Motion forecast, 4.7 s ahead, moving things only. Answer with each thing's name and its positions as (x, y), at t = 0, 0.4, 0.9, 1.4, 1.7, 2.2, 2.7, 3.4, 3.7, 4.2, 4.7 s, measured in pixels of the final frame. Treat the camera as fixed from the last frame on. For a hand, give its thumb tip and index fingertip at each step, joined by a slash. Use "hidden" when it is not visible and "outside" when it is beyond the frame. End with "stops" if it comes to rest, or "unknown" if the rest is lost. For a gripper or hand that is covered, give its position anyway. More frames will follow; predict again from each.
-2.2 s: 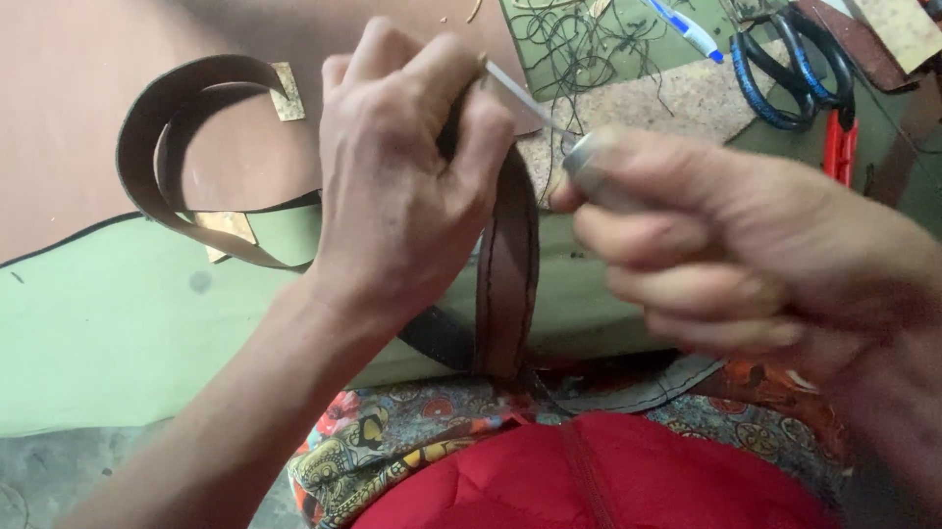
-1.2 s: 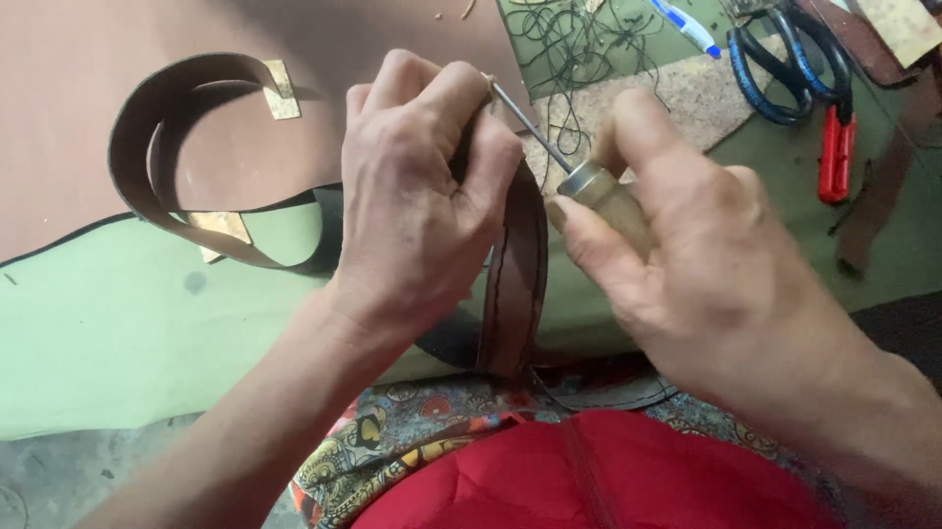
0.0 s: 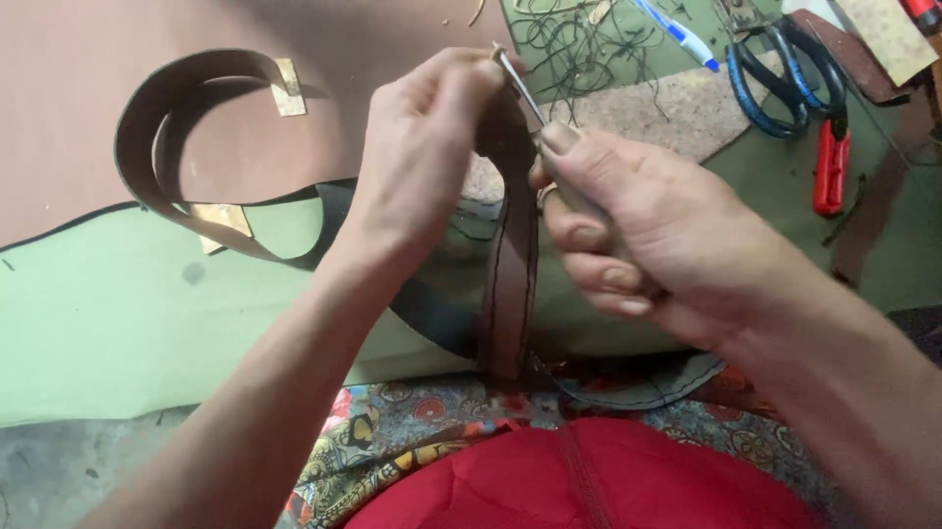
awl with wooden handle: (553, 147) (526, 147) (528, 159) (511, 88) (563, 53) (610, 56) (556, 107) outside outside (529, 0) (588, 20)
stitched brown leather strap: (512, 235) (496, 225) (493, 230) (490, 230) (502, 221) (508, 268) (522, 276) (523, 201) (525, 209) (506, 210) (515, 225)
left hand: (488, 73)/(520, 96) (456, 67)/(501, 58) (434, 43)/(470, 51) outside/(436, 2) outside outside outside outside outside outside outside
right hand: (551, 137)/(545, 182) (523, 136)/(498, 180) (504, 184)/(538, 168) (487, 75)/(469, 150) outside/(547, 40) outside/(586, 40) (544, 22)/(528, 138) outside/(599, 38) outside/(569, 50) (578, 18)/(547, 149) (789, 15)/(724, 147)

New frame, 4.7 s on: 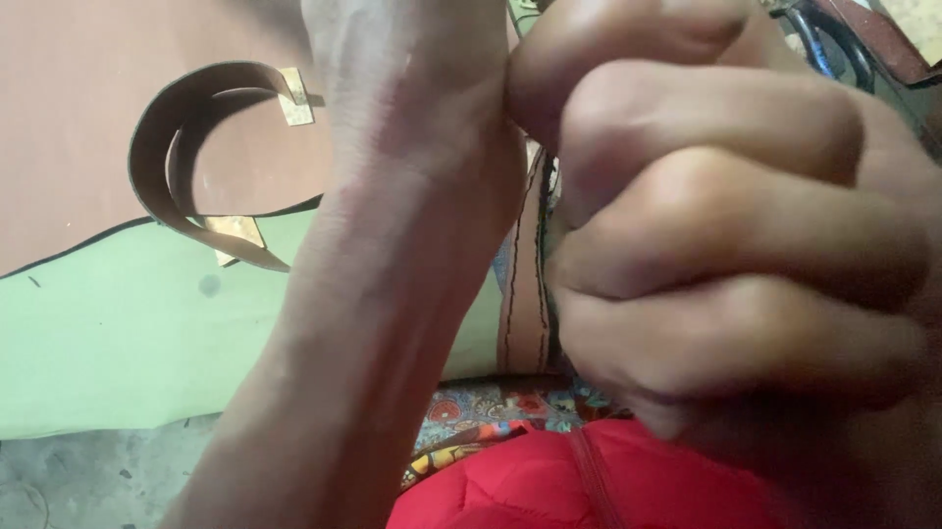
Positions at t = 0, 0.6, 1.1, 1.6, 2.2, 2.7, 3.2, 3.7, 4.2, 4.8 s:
awl with wooden handle: (599, 23) (626, 24) (592, 30) (590, 83) (587, 93) (575, 144) (585, 147) (559, 206) (587, 198) (580, 213)
stitched brown leather strap: (527, 242) (520, 226) (524, 240) (535, 273) (538, 270) (537, 298) (532, 281) (541, 313) (551, 310) (557, 349)
left hand: outside outside outside outside/(466, 30) outside/(536, 14) outside/(562, 10) (492, 44)/(548, 41) (479, 82)/(543, 86) (506, 77)/(565, 96) (521, 65)/(588, 110)
right hand: (819, 19)/(748, 161) (683, 31)/(667, 83) (778, 36)/(736, 143) (661, 72)/(626, 193) (611, 65)/(612, 166) (585, 105)/(576, 206) (609, 124)/(628, 177) (546, 211)/(542, 286) (605, 168)/(653, 233) (589, 187)/(601, 298)

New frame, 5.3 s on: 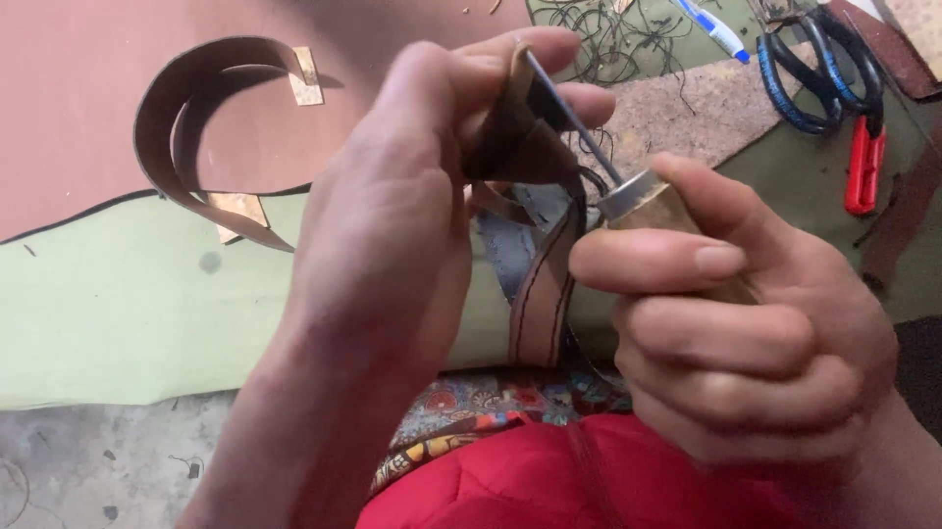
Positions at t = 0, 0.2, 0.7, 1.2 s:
awl with wooden handle: (645, 206) (645, 209) (639, 198) (653, 152)
stitched brown leather strap: (551, 257) (552, 246) (531, 242) (536, 230)
left hand: (482, 70)/(577, 48) (493, 70)/(573, 61) (486, 65)/(565, 68) (515, 48)/(556, 36)
right hand: (669, 160)/(726, 262) (670, 167)/(728, 274) (621, 217)/(625, 301) (637, 169)/(635, 210)

